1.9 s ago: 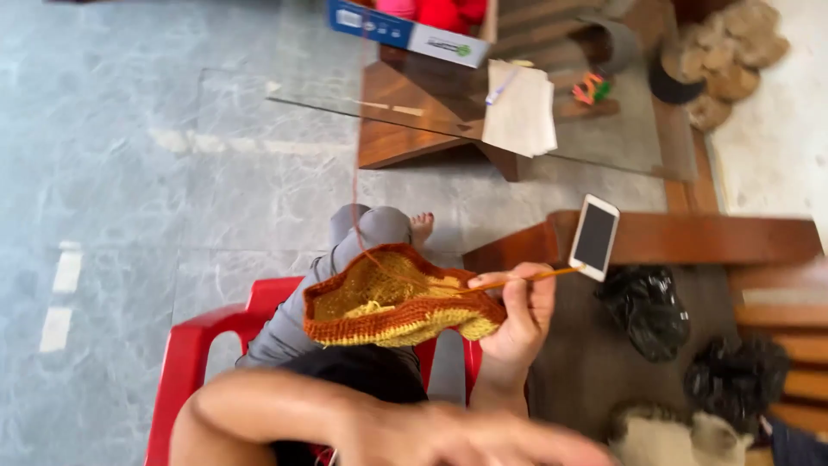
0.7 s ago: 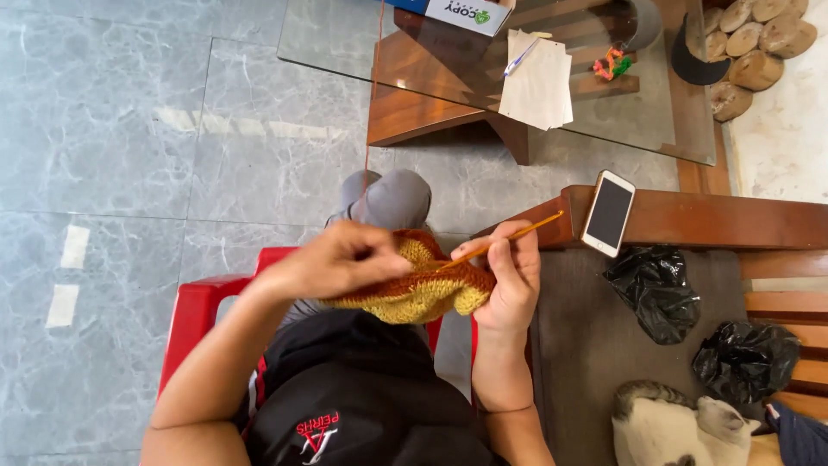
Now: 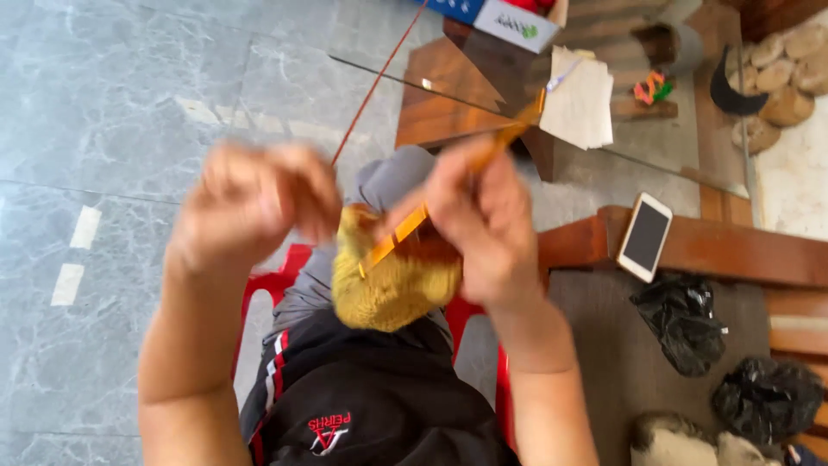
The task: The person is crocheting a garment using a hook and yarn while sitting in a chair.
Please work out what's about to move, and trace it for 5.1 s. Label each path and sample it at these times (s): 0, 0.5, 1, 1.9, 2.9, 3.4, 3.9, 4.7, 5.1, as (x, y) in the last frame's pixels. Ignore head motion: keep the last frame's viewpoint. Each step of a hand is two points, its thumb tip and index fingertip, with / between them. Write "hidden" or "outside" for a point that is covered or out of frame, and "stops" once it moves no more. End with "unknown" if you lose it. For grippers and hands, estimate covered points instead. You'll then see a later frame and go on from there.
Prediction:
yellow and brown crocheted piece: (388, 274) (404, 179) (411, 195) (402, 204) stops
orange crochet hook: (446, 192) (483, 175) (492, 227) (495, 233) (502, 267) (479, 271) (481, 259) (482, 269) (490, 274)
brown yarn strand: (362, 106) (347, 75) (403, 162) (409, 165) (421, 160) (420, 162) (418, 164) (420, 153) (406, 161)
left hand: (308, 215)/(320, 247) (369, 170)/(376, 191) (443, 253)/(401, 157) (437, 269)/(423, 182) (444, 265)/(439, 201) (441, 266)/(430, 188) (444, 266)/(447, 206) (457, 262)/(416, 174) (439, 263)/(421, 169)
right hand: (447, 184)/(448, 179) (468, 182)/(473, 179) (486, 220)/(488, 221) (492, 232)/(495, 230) (490, 260)/(501, 263) (457, 269)/(462, 272) (476, 256)/(481, 257) (472, 266)/(486, 264) (477, 277)/(478, 277)

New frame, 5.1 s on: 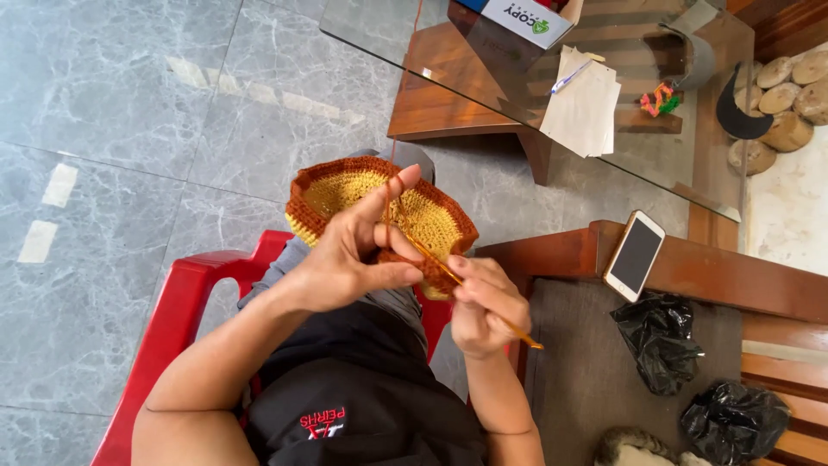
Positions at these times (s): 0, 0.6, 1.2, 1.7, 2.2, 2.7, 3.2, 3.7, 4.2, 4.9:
yellow and brown crocheted piece: (384, 211) (381, 215) (387, 219) (383, 225) (386, 221) (381, 224) (384, 230) (384, 222) (382, 230) (388, 232)
orange crochet hook: (474, 291) (512, 287) (497, 289) (505, 272) (439, 299) (498, 299) (488, 286) (450, 282) (498, 306) (474, 300)
brown yarn strand: (392, 158) (394, 159) (402, 163) (394, 161) (393, 159) (386, 159) (385, 168) (402, 164) (406, 153) (427, 151)
left hand: (418, 276)/(408, 167) (419, 283)/(437, 199) (426, 287)/(430, 183) (419, 286)/(426, 201) (418, 277)/(408, 188) (416, 272)/(423, 210) (434, 300)/(380, 156) (436, 268)/(379, 163) (415, 266)/(397, 170) (439, 284)/(418, 171)
right hand: (459, 293)/(460, 293) (512, 288)/(506, 284) (473, 274)/(454, 269) (506, 269)/(502, 266) (428, 284)/(425, 293) (491, 295)/(492, 296) (486, 279)/(491, 278) (442, 273)/(451, 269) (492, 309)/(503, 299) (458, 289)/(464, 292)

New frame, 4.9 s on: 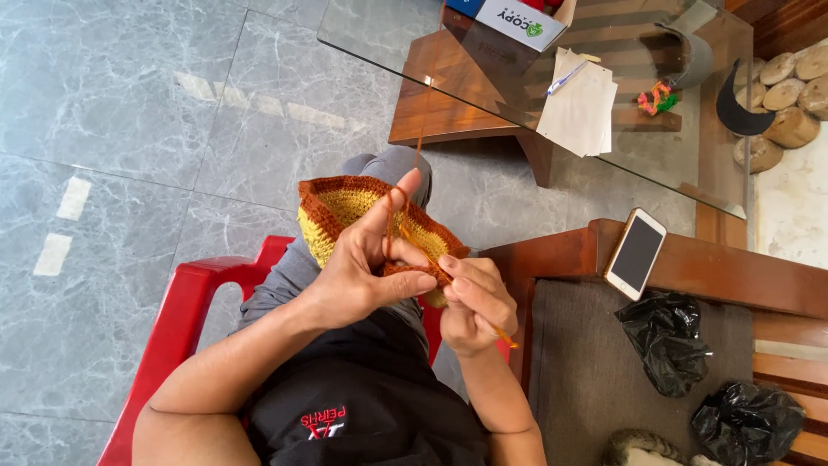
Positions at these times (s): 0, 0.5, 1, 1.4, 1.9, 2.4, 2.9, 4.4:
orange crochet hook: (468, 298) (505, 299) (462, 296) (487, 262) (440, 316) (494, 292) (488, 289) (474, 289)
brown yarn strand: (418, 153) (401, 160) (384, 165) (404, 165) (383, 164) (400, 161) (404, 163) (413, 155)
left hand: (432, 282)/(410, 172) (400, 277)/(421, 201) (416, 280)/(409, 198) (409, 270)/(414, 202) (410, 257)/(400, 191) (415, 269)/(421, 217) (427, 305)/(388, 165) (426, 283)/(417, 182)
right hand: (453, 287)/(458, 290) (505, 302)/(500, 299) (459, 284)/(456, 291) (498, 261)/(494, 260) (438, 298)/(431, 300) (498, 291)/(494, 290) (489, 283)/(496, 280) (471, 287)/(477, 292)

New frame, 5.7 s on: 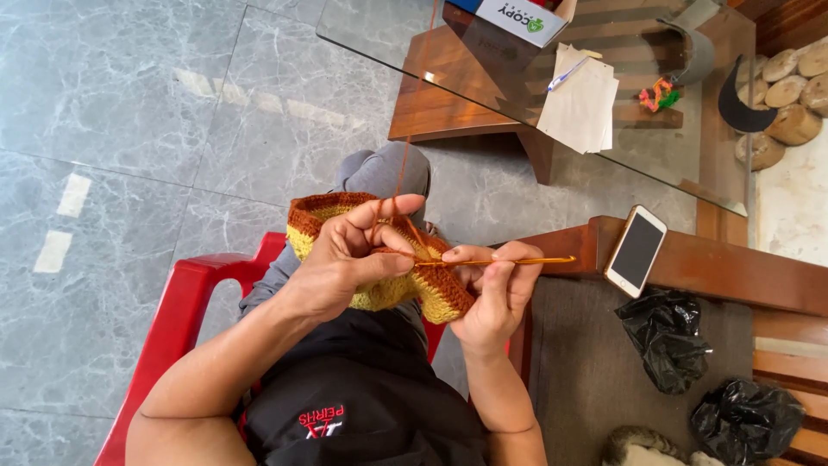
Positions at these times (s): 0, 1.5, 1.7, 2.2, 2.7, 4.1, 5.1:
yellow and brown crocheted piece: (384, 259) (375, 242) (375, 248) (377, 244) (378, 244) (379, 250) (374, 274)
orange crochet hook: (494, 261) (439, 301) (436, 276) (468, 290) (455, 284) (460, 288) (515, 291)
brown yarn strand: (402, 162) (383, 160) (405, 161) (409, 164) (409, 161) (400, 162) (393, 157)
left hand: (412, 262)/(417, 200) (411, 252)/(405, 198) (415, 274)/(409, 191) (429, 290)/(435, 223) (439, 280)/(422, 195) (433, 284)/(378, 162) (413, 285)/(394, 164)
right hand: (508, 261)/(503, 258) (427, 289)/(431, 292) (432, 278)/(430, 284) (462, 293)/(468, 294) (442, 277)/(446, 285) (461, 287)/(465, 287) (525, 295)/(522, 290)

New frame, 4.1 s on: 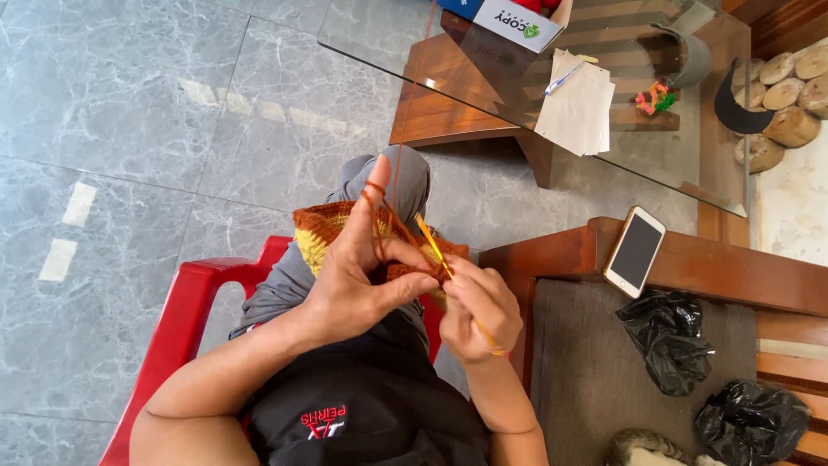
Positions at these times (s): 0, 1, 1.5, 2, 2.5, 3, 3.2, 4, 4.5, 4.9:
yellow and brown crocheted piece: (378, 249) (373, 272) (376, 257) (383, 277) (383, 277) (377, 271) (379, 276) stops
orange crochet hook: (458, 285) (512, 287) (469, 288) (497, 270) (499, 289) (444, 293) (489, 304) (476, 258) (489, 263) (502, 276)
left hand: (431, 280)/(376, 163) (411, 281)/(392, 165) (429, 280)/(403, 175) (408, 286)/(410, 195) (406, 278)/(410, 200) (410, 278)/(383, 171) (405, 280)/(391, 177) (407, 265)/(363, 157) (412, 278)/(399, 176) (408, 270)/(399, 178)
right hand: (459, 284)/(462, 284) (522, 290)/(519, 286) (467, 287)/(471, 281) (514, 269)/(507, 267) (506, 287)/(505, 287) (430, 299)/(437, 303) (481, 306)/(478, 309) (490, 263)/(481, 258) (498, 269)/(503, 265) (506, 275)/(500, 272)

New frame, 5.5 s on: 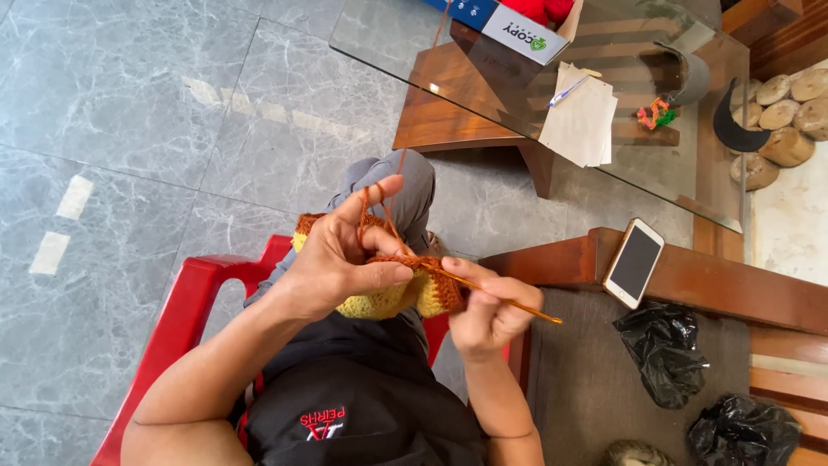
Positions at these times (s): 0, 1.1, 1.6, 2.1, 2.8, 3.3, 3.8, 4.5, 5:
yellow and brown crocheted piece: (386, 277) (383, 270) (384, 261) (380, 268) (378, 278) (380, 269) (376, 268) (384, 280) (367, 271)
orange crochet hook: (489, 291) (490, 297) (485, 276) (453, 274) (514, 295) (480, 263) (462, 288) (495, 278) (445, 301)
brown yarn strand: (402, 158) (409, 161) (405, 164) (423, 152) (414, 177) (409, 168) (392, 172) (398, 173) (403, 168)
left hand: (406, 274)/(398, 180) (419, 284)/(407, 187) (437, 282)/(421, 188) (438, 280)/(406, 169) (422, 298)/(441, 217) (437, 282)/(419, 184) (425, 283)/(416, 194) (410, 271)/(416, 209) (402, 277)/(408, 205)
right hand: (478, 286)/(486, 292) (471, 298)/(470, 293) (488, 277)/(487, 276) (449, 283)/(451, 283) (525, 298)/(523, 293) (487, 264)/(485, 264) (445, 278)/(453, 282) (497, 277)/(494, 277) (426, 294)/(418, 298)

